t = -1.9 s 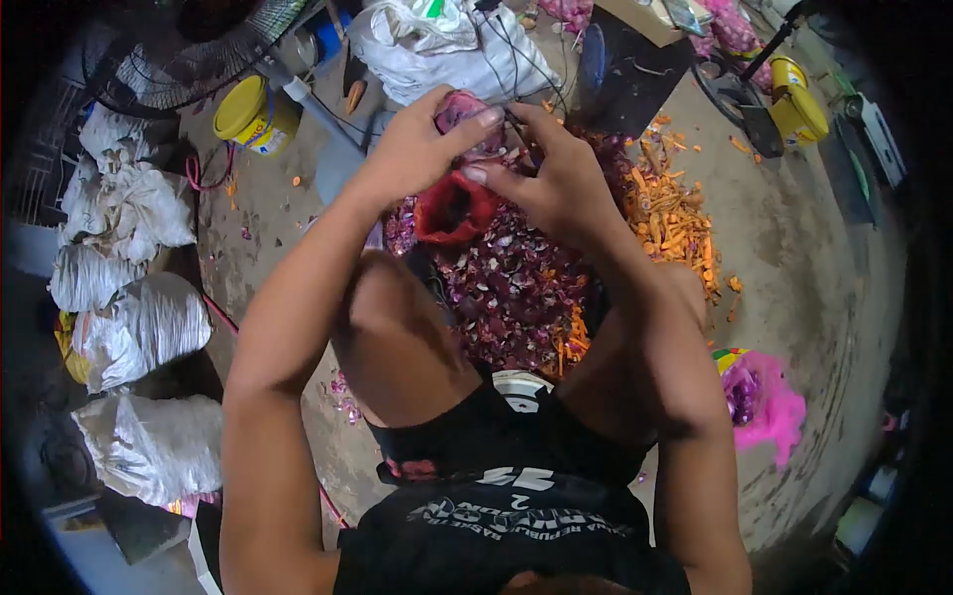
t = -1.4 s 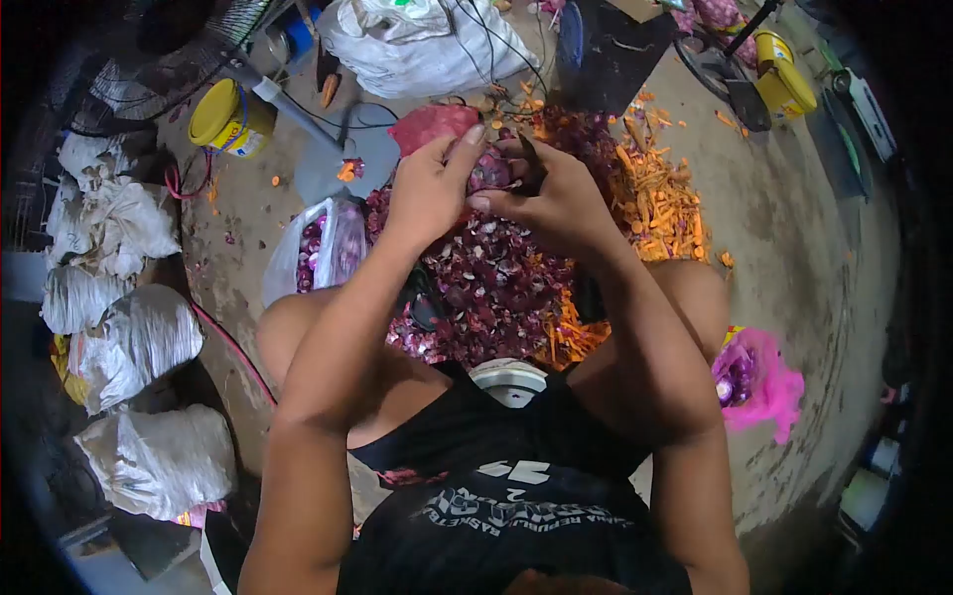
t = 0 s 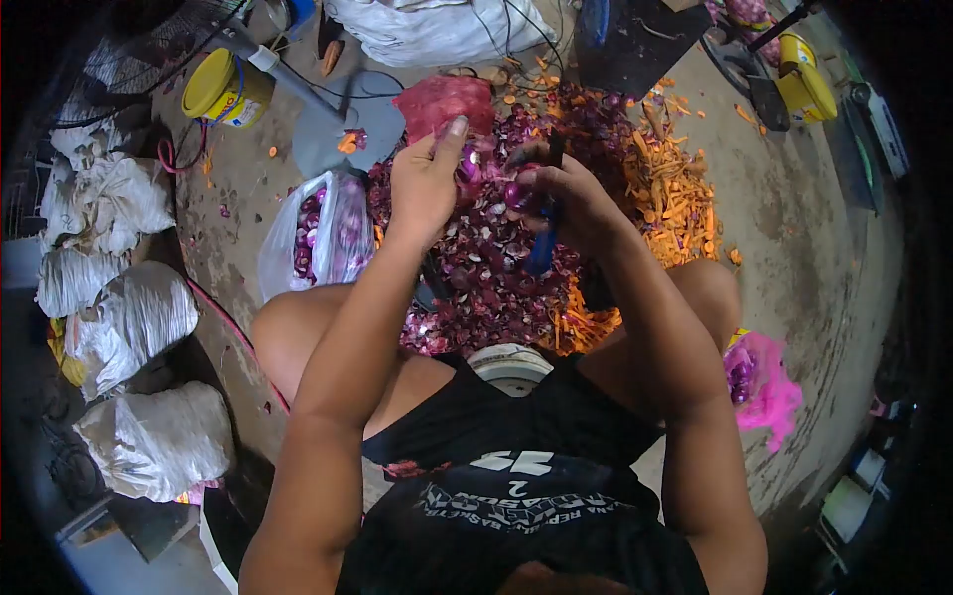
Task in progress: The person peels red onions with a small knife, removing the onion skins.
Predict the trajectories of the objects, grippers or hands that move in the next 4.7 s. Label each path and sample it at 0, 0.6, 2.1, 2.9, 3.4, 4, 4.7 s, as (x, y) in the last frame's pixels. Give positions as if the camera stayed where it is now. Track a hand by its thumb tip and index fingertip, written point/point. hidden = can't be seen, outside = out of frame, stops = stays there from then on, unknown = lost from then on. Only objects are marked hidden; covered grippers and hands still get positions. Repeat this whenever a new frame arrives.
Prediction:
small red onion: (471, 161) (486, 165) (486, 132) (500, 151) (454, 119) (491, 123) (504, 126)
small knife with blue handle: (549, 201) (543, 168) (540, 154) (544, 155) (535, 149) (524, 141) (532, 146)
left hand: (459, 126)/(473, 145) (482, 124)/(480, 148) (476, 135)/(477, 104) (499, 167)/(502, 135) (459, 129)/(445, 98) (485, 128)/(485, 115) (494, 131)/(489, 119)
right hand: (529, 172)/(513, 161) (491, 176)/(499, 177) (520, 174)/(533, 152) (524, 161)/(530, 150) (538, 139)/(552, 144) (506, 157)/(527, 124) (503, 155)/(528, 102)

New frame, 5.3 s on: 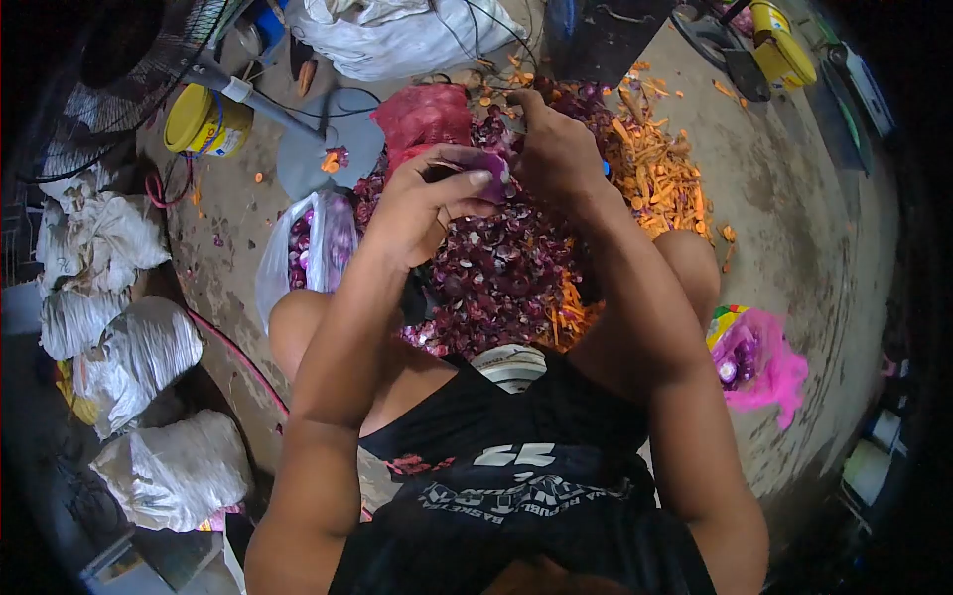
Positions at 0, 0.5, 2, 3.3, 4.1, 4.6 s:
small red onion: (490, 174) (474, 146) (447, 140) (437, 136) (460, 149) (450, 154)
small knife with blue handle: (520, 137) (498, 165) hidden (505, 143) (487, 160) (513, 145)
left hand: (479, 175)/(482, 155) (465, 151)/(462, 137) (437, 150)/(441, 113) (455, 155)/(426, 118) (460, 173)/(428, 123) (457, 182)/(429, 127)
right hand: (506, 144)/(520, 100) (469, 185)/(485, 117) (493, 144)/(502, 122) (483, 162)/(490, 127) (470, 184)/(470, 101) (500, 150)/(504, 98)

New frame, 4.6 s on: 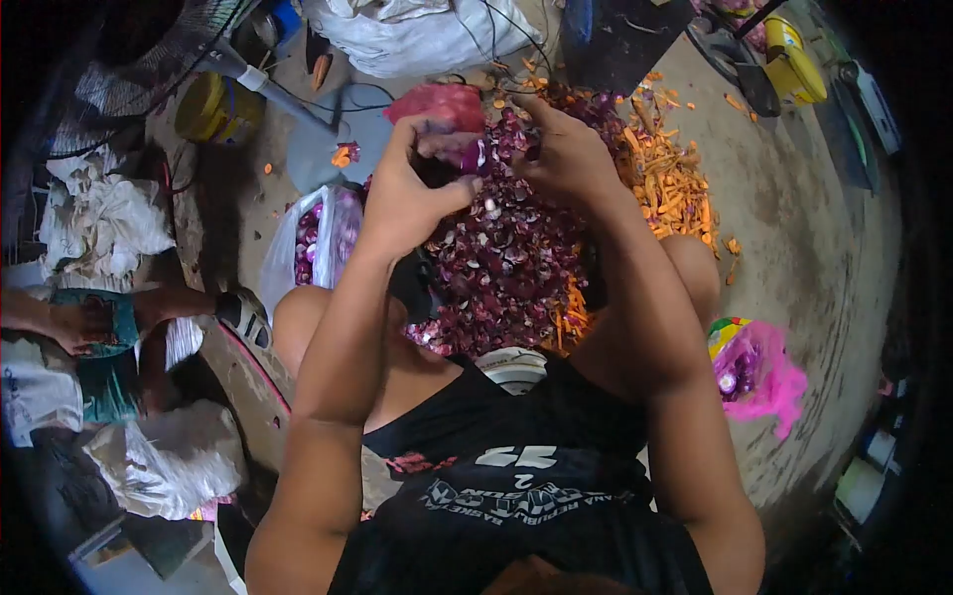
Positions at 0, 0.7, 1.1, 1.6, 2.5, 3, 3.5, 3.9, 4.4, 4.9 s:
small red onion: (472, 153) (475, 124) (482, 130) (492, 143) (252, 221) hidden hidden hidden hidden hidden
small knife with blue handle: (532, 149) (511, 155) (511, 155) hidden hidden hidden hidden hidden hidden hidden
left hand: (478, 182)/(452, 126) (483, 145)/(456, 112) (481, 146)/(460, 122) (493, 169)/(471, 117) (254, 228)/(258, 213) (289, 260)/(284, 254) (308, 165)/(308, 140) (364, 219)/(361, 213) (382, 224)/(372, 216) (333, 172)/(326, 161)
right hand: (519, 152)/(525, 101) (498, 166)/(510, 101) (498, 160)/(515, 99) (497, 157)/(517, 99) (536, 175)/(535, 144) (497, 172)/(491, 144) (516, 171)/(521, 151) (568, 185)/(563, 163) (541, 158)/(532, 141) (523, 183)/(521, 153)

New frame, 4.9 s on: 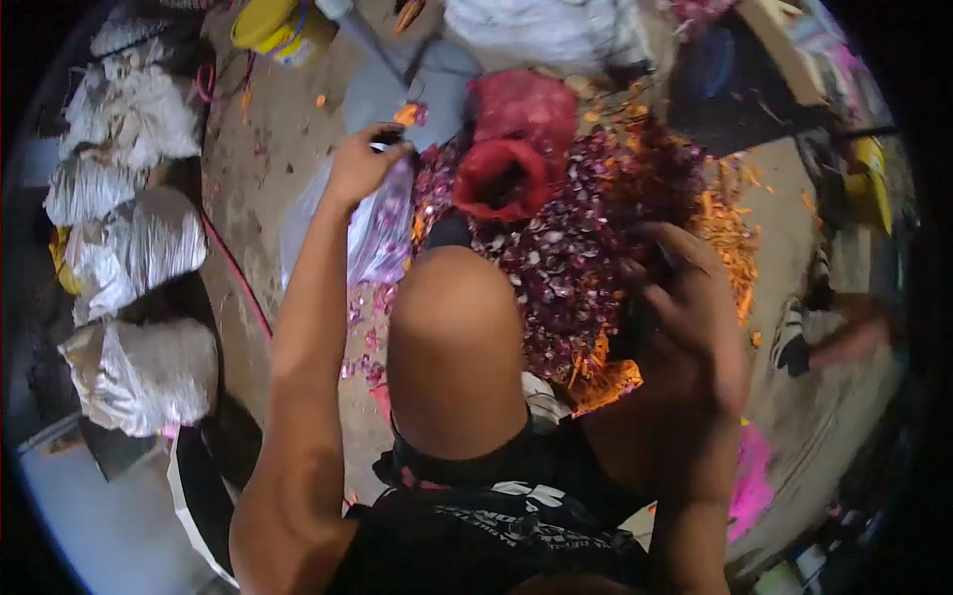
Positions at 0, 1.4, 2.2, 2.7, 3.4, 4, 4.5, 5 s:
large red onion: hidden (659, 182) (623, 178) (591, 191) (631, 185) (655, 207) (652, 212) (641, 177)
small knife with blue handle: hidden (675, 213) (647, 202) (665, 203) (683, 220) (678, 230) (681, 238) (677, 287)
left hand: (404, 148)/(398, 129) (664, 230)/(661, 147) (630, 219)/(612, 154) (601, 231)/(582, 153) (611, 124)/(643, 145) (634, 142)/(667, 181) (637, 160)/(654, 180) (615, 140)/(635, 144)
right hand: (637, 271)/(645, 234) (679, 244)/(690, 196) (654, 220)/(662, 189) (662, 222)/(670, 197) (651, 249)/(649, 214) (645, 243)/(644, 219) (659, 250)/(654, 216) (647, 304)/(674, 273)

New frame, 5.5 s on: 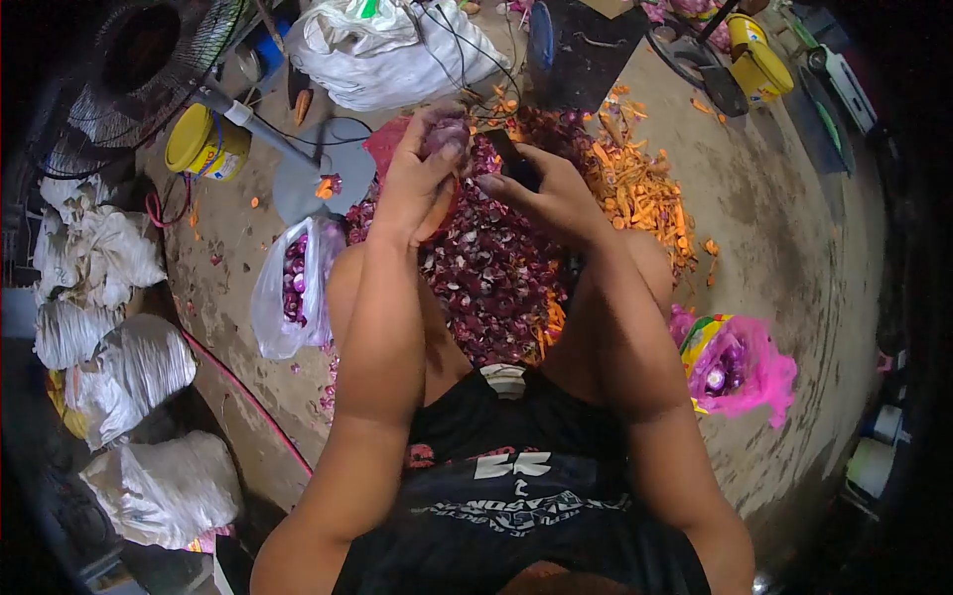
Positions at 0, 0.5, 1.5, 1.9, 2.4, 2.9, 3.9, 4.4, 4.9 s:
large red onion: (445, 141) (457, 154) (451, 155) (421, 149) (452, 152) (452, 152) (452, 160) stops
small knife with blue handle: (512, 161) (493, 154) (480, 211) (501, 194) (497, 166) (493, 172) (493, 164) (499, 163) (492, 173)
left hand: (450, 141)/(456, 112) (424, 159)/(475, 126) (412, 109)/(456, 121) (395, 120)/(414, 125) (438, 128)/(436, 124) (440, 129)/(433, 127) (438, 129)/(447, 129) (433, 129)/(452, 131) (425, 126)/(453, 141)
right hand: (484, 186)/(492, 167) (475, 164)/(473, 191) (459, 232)/(484, 239) (479, 214)/(487, 216) (465, 191)/(480, 168) (463, 182)/(481, 183) (464, 183)/(470, 167) (468, 186)/(472, 156) (464, 191)/(472, 178)

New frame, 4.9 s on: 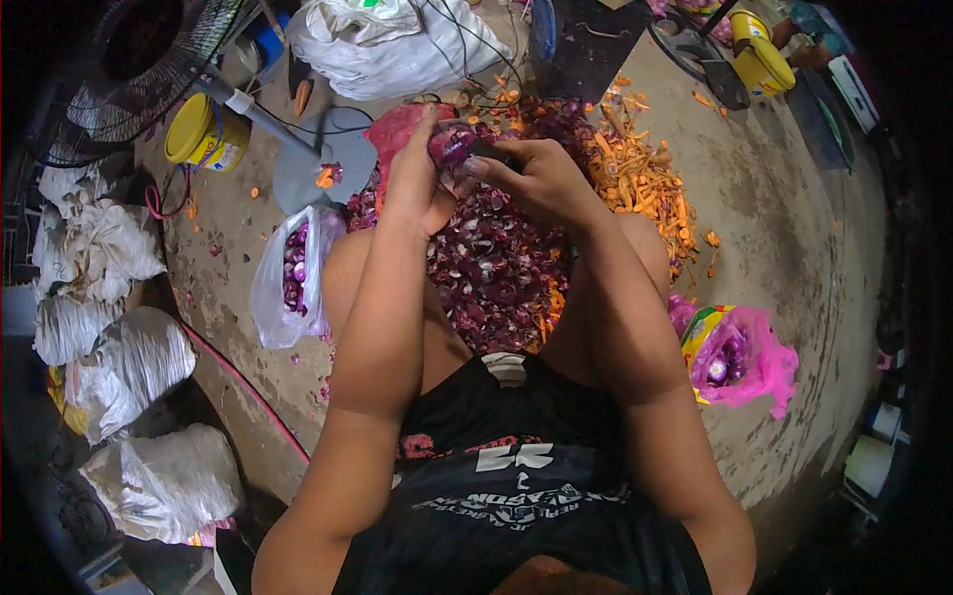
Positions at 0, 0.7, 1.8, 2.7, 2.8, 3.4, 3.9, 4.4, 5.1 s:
large red onion: (453, 146) (456, 147) (457, 143) (442, 133) (443, 132) (435, 127) (433, 127) (431, 123) (421, 134)
small knife with blue handle: (497, 155) (486, 165) (487, 147) (489, 139) (488, 138) (485, 140) (479, 144) (475, 139) (463, 152)
left hand: (430, 108)/(457, 124) (416, 101)/(464, 117) (429, 107)/(443, 109) (416, 106)/(439, 104) (410, 106)/(438, 108) (392, 110)/(424, 105) (388, 110)/(406, 100) (389, 103)/(418, 101) (375, 125)/(427, 113)
right hand: (470, 171)/(477, 161) (468, 182)/(474, 183) (463, 156)/(482, 182) (485, 145)/(478, 122) (479, 143)/(471, 118) (469, 141)/(465, 107) (470, 150)/(456, 117) (467, 153)/(462, 116) (470, 171)/(455, 132)

